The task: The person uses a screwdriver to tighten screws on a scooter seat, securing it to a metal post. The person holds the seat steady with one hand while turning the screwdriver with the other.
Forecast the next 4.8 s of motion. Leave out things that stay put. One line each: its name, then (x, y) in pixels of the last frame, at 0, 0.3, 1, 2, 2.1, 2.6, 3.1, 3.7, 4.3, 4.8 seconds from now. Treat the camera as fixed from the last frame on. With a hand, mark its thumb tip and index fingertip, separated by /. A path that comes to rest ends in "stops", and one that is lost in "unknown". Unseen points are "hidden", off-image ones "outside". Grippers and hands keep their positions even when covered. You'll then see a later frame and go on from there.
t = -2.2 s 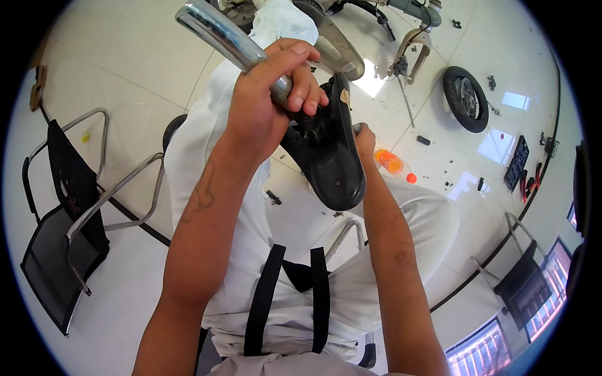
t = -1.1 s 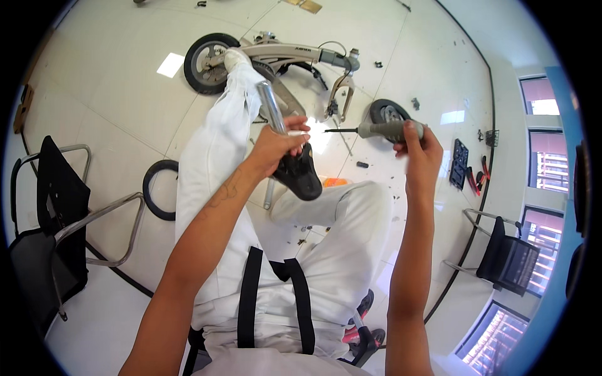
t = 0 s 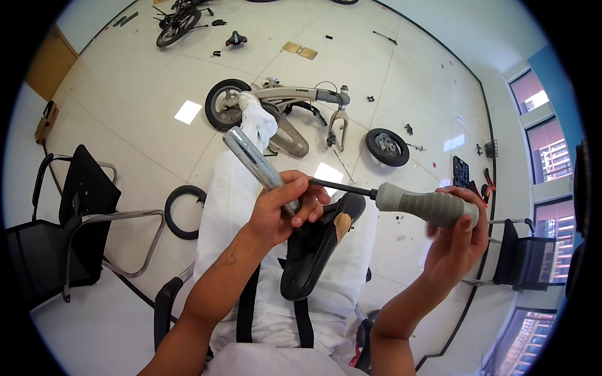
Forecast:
black seat with metal post: (312, 235) (312, 237) (304, 242) (297, 244) (298, 244) (288, 248) (279, 247) (282, 256) (297, 269) (298, 270)
gray-handled screwdriver: (400, 199) (395, 209) (376, 208) (398, 232) (399, 233) (398, 228) (391, 244) (374, 262) (366, 265) (363, 262)
left hand: (295, 179)/(315, 190) (289, 177)/(309, 189) (285, 193)/(307, 181) (300, 229)/(298, 213) (299, 232)/(297, 213) (301, 237)/(303, 197) (281, 217)/(274, 219) (330, 252)/(322, 239) (337, 263)/(335, 254) (337, 265)/(336, 253)
right hand: (473, 219)/(458, 192) (463, 244)/(457, 199) (429, 254)/(444, 202) (467, 272)/(471, 206) (469, 275)/(471, 208) (472, 262)/(471, 204) (459, 261)/(458, 212) (416, 266)/(421, 227) (380, 263)/(400, 231) (372, 258)/(394, 227)

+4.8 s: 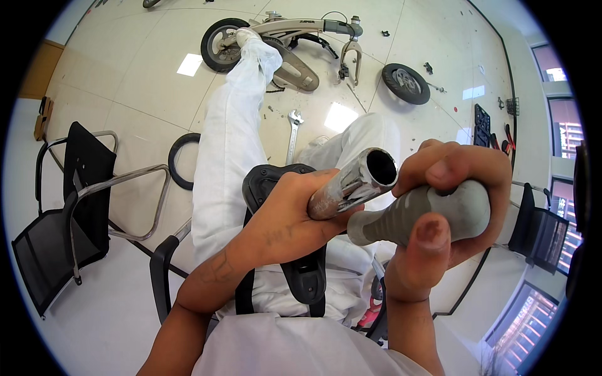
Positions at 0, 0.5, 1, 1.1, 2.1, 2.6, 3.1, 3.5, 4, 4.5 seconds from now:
black seat with metal post: (303, 221) (302, 220) (293, 216) (292, 216) (286, 218) (290, 221) (289, 237) stops
gray-handled screwdriver: (404, 219) (399, 217) (374, 204) (370, 195) (353, 202) (359, 209) (350, 194) (360, 197) (361, 211) (345, 214)
left hand: (356, 215)/(354, 198) (360, 204)/(347, 201) (345, 190)/(329, 198) (344, 189)/(327, 197) (335, 190)/(324, 198) (337, 195)/(329, 197) (330, 199)/(324, 198) (331, 200)/(328, 194) (334, 197)/(327, 197) (329, 195)/(328, 190)
right hand: (431, 217)/(448, 163) (419, 217)/(438, 158) (365, 194)/(411, 136) (355, 199)/(407, 127) (365, 242)/(394, 133) (312, 251)/(396, 142) (370, 226)/(374, 130) (321, 243)/(361, 151) (335, 244)/(375, 152) (338, 279)/(339, 159)

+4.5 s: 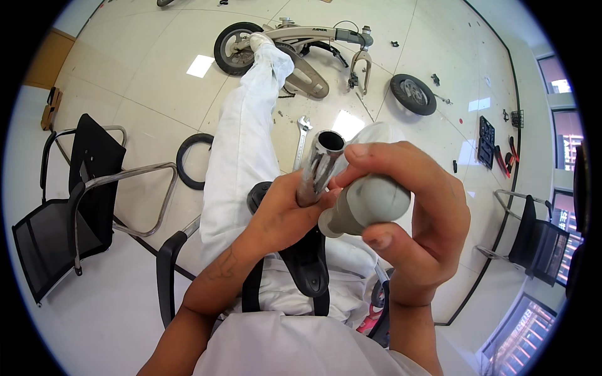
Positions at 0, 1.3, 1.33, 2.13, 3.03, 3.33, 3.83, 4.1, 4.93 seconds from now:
black seat with metal post: (301, 239) (305, 241) (304, 241) (303, 242) (297, 234) (300, 229) (276, 216) (159, 166) (246, 141)
gray-handled screwdriver: (360, 206) (357, 191) (357, 195) (356, 191) (344, 202) (362, 198) (415, 198) (320, 193) (324, 161)
left hand: (339, 196)/(338, 192) (337, 198)/(340, 177) (336, 196)/(339, 179) (336, 201)/(334, 184) (291, 165)/(317, 153) (286, 176)/(315, 156) (187, 146)/(257, 115) (76, 261)/(83, 110) (202, 134)/(250, 96)
right hand: (354, 262)/(356, 159) (307, 216)/(341, 131) (308, 223)/(335, 135) (310, 194)/(353, 159) (308, 230)/(341, 166) (304, 221)/(343, 151) (519, 255)/(513, 202) (267, 220)/(302, 141) (299, 163)/(306, 139)

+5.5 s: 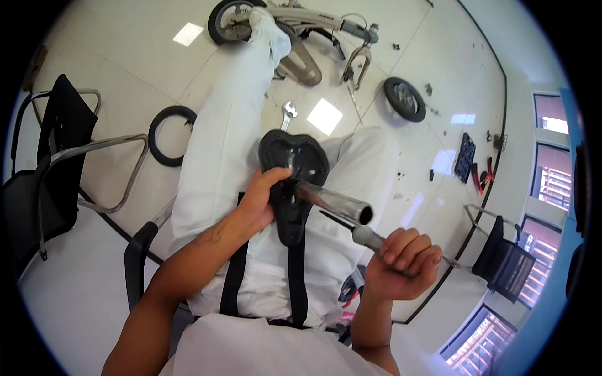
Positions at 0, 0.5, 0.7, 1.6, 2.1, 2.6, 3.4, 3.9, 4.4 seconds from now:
gray-handled screwdriver: (372, 241) (357, 228) (356, 228) (354, 216) (360, 208) (353, 207) (357, 200) (360, 201) (354, 205)
left hand: (287, 169)/(298, 164) (294, 174)/(303, 170) (295, 174)/(302, 170) (292, 171)/(295, 166) (289, 169)/(288, 162) stops
right hand: (440, 258)/(414, 270) (422, 243)/(399, 258) (422, 243)/(399, 257) (385, 229)/(385, 208) (376, 223)/(396, 200) (369, 214)/(389, 191) (374, 211)/(395, 184) (371, 206)/(393, 186) (355, 208)/(385, 192)

